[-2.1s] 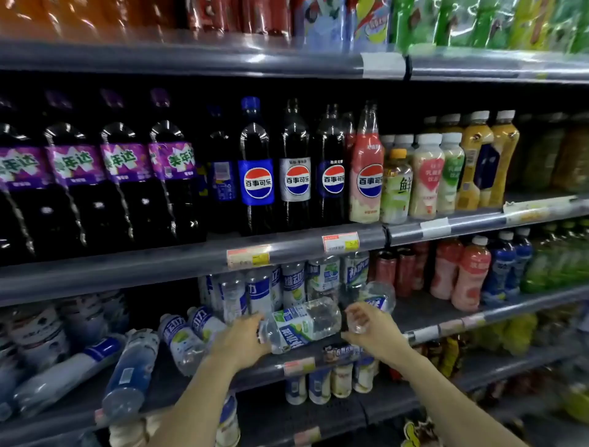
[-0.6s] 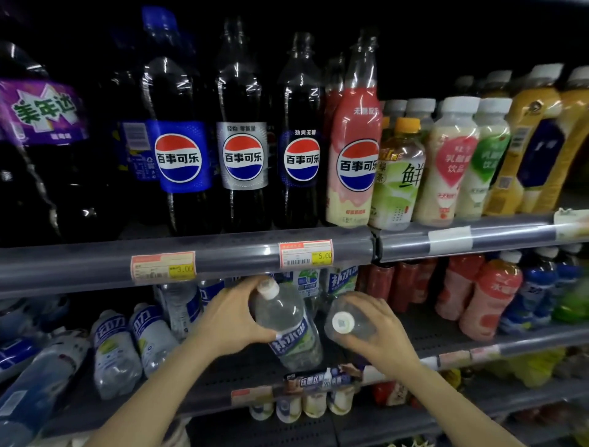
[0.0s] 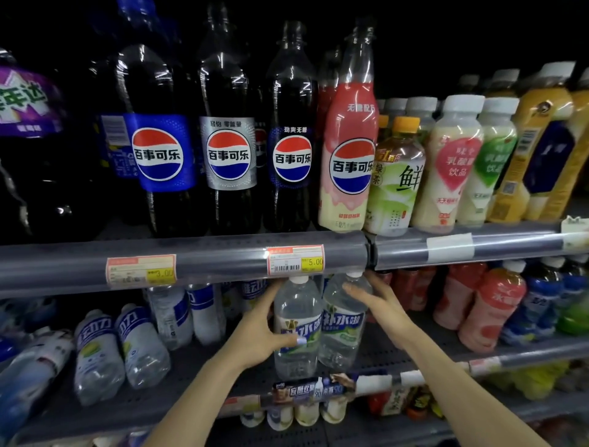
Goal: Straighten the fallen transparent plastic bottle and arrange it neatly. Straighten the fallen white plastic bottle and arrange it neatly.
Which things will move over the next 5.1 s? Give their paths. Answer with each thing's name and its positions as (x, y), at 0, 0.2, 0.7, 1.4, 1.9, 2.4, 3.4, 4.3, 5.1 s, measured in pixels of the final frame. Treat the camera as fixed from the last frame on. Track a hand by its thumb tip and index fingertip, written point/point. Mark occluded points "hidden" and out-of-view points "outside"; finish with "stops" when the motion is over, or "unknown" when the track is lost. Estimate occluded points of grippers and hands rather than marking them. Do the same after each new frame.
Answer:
transparent plastic bottle with blue-green label: (298, 327) (298, 326) (303, 318) (308, 317) stops
transparent plastic bottle with blue-green label: (343, 321) (345, 320) (348, 315) (353, 311) (358, 315) stops
white plastic bottle with blue lime label: (97, 356) (97, 356) (97, 356) (97, 356) (97, 356) (95, 349) (91, 356) (152, 341) (217, 332)
white plastic bottle with blue lime label: (142, 345) (142, 345) (142, 345) (142, 345) (142, 345) (132, 342) (139, 355) (196, 343) (256, 327)
left hand: (307, 341)/(295, 278) (306, 338)/(283, 275) (309, 322)/(286, 271) (307, 328)/(281, 272) (107, 361)/(90, 356) (105, 366)/(84, 356) (112, 364)/(93, 368) (157, 395)/(148, 342) (233, 373)/(210, 330)
right hand: (340, 291)/(343, 269) (334, 323)/(349, 272) (351, 316)/(352, 277) (342, 329)/(353, 303) (179, 361)/(202, 348) (118, 361)/(149, 346) (117, 368)/(141, 357) (179, 389)/(205, 346) (238, 363)/(263, 323)

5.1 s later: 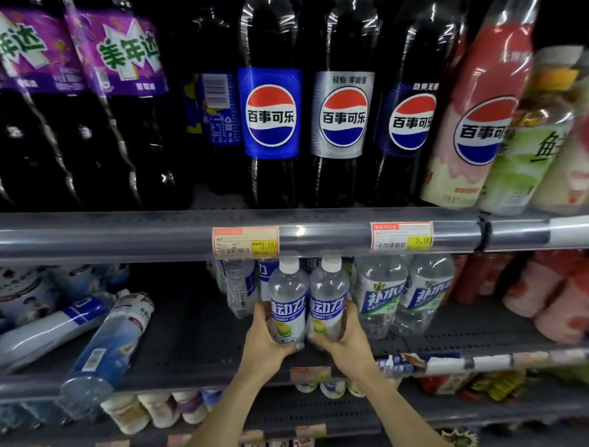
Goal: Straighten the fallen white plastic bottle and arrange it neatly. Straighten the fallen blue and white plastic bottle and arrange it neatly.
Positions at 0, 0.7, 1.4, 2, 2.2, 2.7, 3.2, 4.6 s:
white plastic bottle with blue lime label: (288, 305) (290, 300) (295, 298) (308, 297) stops
white plastic bottle with blue lime label: (329, 302) (328, 297) (332, 294) (341, 301) stops
white plastic bottle with blue label: (53, 332) (53, 332) (53, 332) (53, 332) (53, 332) (79, 318) (96, 320) (219, 300)
blue and white plastic bottle: (109, 351) (109, 351) (109, 351) (109, 351) (109, 351) (106, 347) (110, 341) (256, 324)
left hand: (307, 345)/(281, 302) (305, 330)/(281, 299) (294, 336)/(270, 296) (153, 332)/(156, 309) (78, 327)/(77, 308) (64, 335)/(46, 312) (78, 340)/(66, 313) (224, 319)/(212, 296)
right hand: (311, 336)/(333, 299) (314, 327)/(333, 301) (306, 330)/(329, 315) (175, 337)/(206, 322) (117, 328)/(158, 309) (87, 334)/(150, 324) (103, 339)/(135, 327) (241, 349)/(277, 314)

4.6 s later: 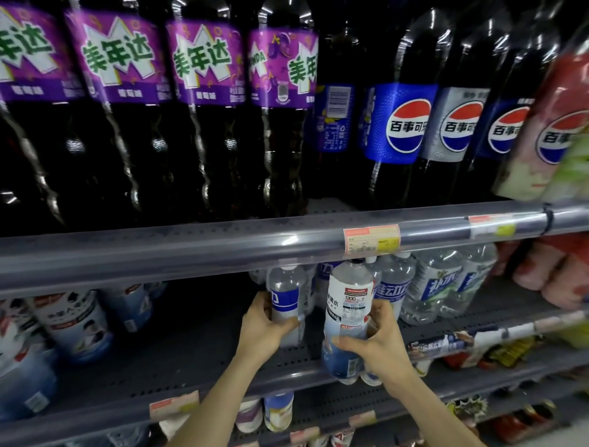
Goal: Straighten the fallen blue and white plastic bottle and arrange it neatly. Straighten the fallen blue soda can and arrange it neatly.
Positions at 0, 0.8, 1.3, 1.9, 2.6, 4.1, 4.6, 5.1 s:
white plastic bottle with blue label: (287, 302) (307, 304) (307, 300) (307, 300) (307, 300) (307, 300) hidden hidden
blue and white plastic bottle: (348, 319) (351, 318) (252, 338) (111, 335) (84, 343) hidden hidden hidden
left hand: (303, 319)/(284, 299) (311, 330)/(292, 296) (138, 409)/(145, 380) outside/(103, 415) (87, 444)/(93, 410) (340, 415)/(334, 393) unknown
right hand: (333, 344)/(358, 308) (335, 349)/(358, 308) (235, 379)/(262, 333) (97, 366)/(132, 326) (69, 380)/(108, 331) (379, 432)/(385, 417) unknown

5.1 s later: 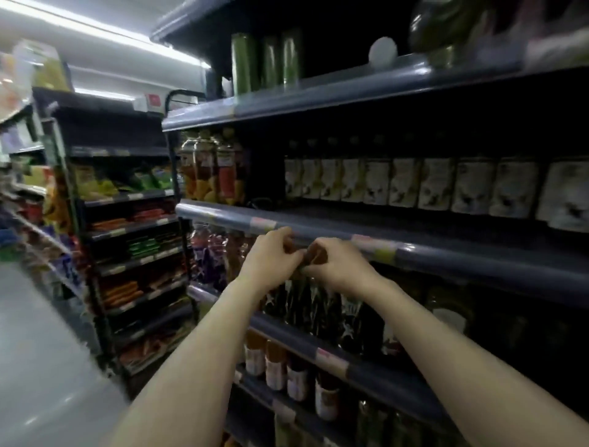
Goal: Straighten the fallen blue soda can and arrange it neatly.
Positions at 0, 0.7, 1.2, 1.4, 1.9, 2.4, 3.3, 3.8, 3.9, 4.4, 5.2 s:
blue Monster can: hidden (580, 425) (580, 425) (580, 425) (569, 429) (560, 420) (528, 387) (526, 375) (526, 375) (521, 375) (505, 369)
blue Monster can: hidden outside outside outside outside outside outside outside outside outside (571, 387)
left hand: (306, 252)/(305, 241) outside outside outside outside/(588, 387) outside/(560, 391) (565, 420)/(524, 374) (558, 421)/(523, 364) (556, 421)/(522, 364) (544, 413)/(506, 353) (539, 418)/(495, 365)
right hand: (297, 267)/(306, 267) outside outside outside outside outside outside outside/(588, 378) outside/(584, 374) outside/(587, 336) (558, 394)/(581, 352)

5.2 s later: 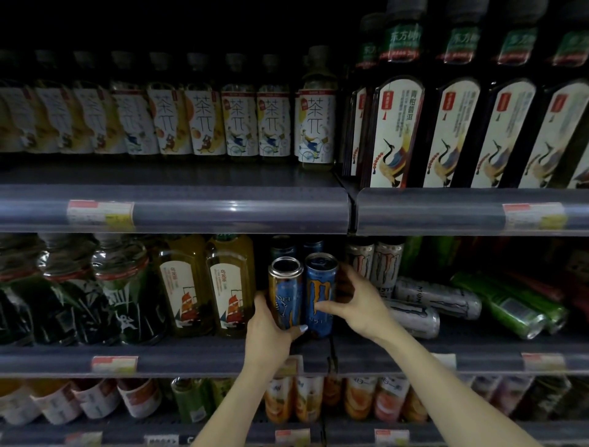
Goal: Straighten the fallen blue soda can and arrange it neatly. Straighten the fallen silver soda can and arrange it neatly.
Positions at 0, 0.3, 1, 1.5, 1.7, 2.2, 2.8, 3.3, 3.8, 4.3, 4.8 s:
blue Monster can: (286, 295) (286, 294) (284, 289) (278, 301) (262, 316) (281, 299) (283, 294) stops
left hand: (306, 327)/(277, 296) (302, 318)/(280, 294) (300, 323)/(272, 291) (287, 335)/(259, 304) (253, 335)/(226, 306) (299, 290)/(270, 256) (298, 317)/(281, 293) (295, 310)/(273, 292) (304, 331)/(269, 295) (420, 330)/(403, 281) (435, 338)/(418, 293)
right hand: (313, 304)/(326, 264) (312, 305)/(325, 269) (312, 301)/(326, 267) (316, 300)/(327, 267) (314, 301)/(324, 267) (314, 301)/(326, 266) (312, 305)/(327, 268) (309, 307)/(322, 276) (349, 314)/(354, 291) (460, 312)/(459, 280) (454, 321)/(453, 279)

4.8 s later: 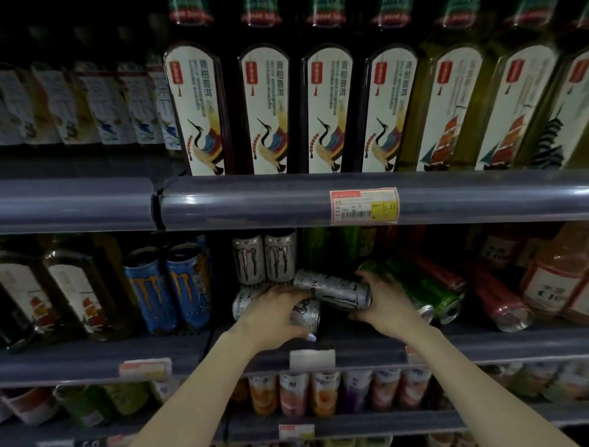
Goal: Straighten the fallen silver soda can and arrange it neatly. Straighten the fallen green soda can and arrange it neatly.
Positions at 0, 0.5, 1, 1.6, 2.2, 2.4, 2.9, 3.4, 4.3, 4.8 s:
silver Monster can: (278, 310) (270, 288) (247, 290) (249, 286) stops
silver Monster can: (333, 289) (330, 277) (295, 287) (290, 286) (285, 281) stops
green soda can: (407, 293) (407, 293) (407, 293) (407, 293) (407, 293) (407, 293) (407, 293) (407, 293) (394, 297) (386, 302)
green soda can: (433, 290) (433, 290) (433, 290) (433, 290) (433, 290) (433, 290) (433, 290) (433, 290) (425, 289) (416, 293)
left hand: (316, 334)/(312, 287) (291, 286)/(276, 259) (256, 286)/(242, 257) (266, 305)/(250, 280) (262, 299)/(234, 274) (270, 298)/(234, 280) (274, 304)/(225, 279) (423, 326)/(390, 279) (415, 284)/(383, 272) (406, 297)/(378, 289)
right hand: (348, 314)/(355, 270) (329, 287)/(350, 245) (288, 285)/(304, 245) (277, 306)/(296, 263) (275, 298)/(295, 258) (276, 297)/(295, 258) (293, 301)/(309, 264) (447, 300)/(445, 272) (422, 291)/(442, 304) (406, 288)/(409, 290)

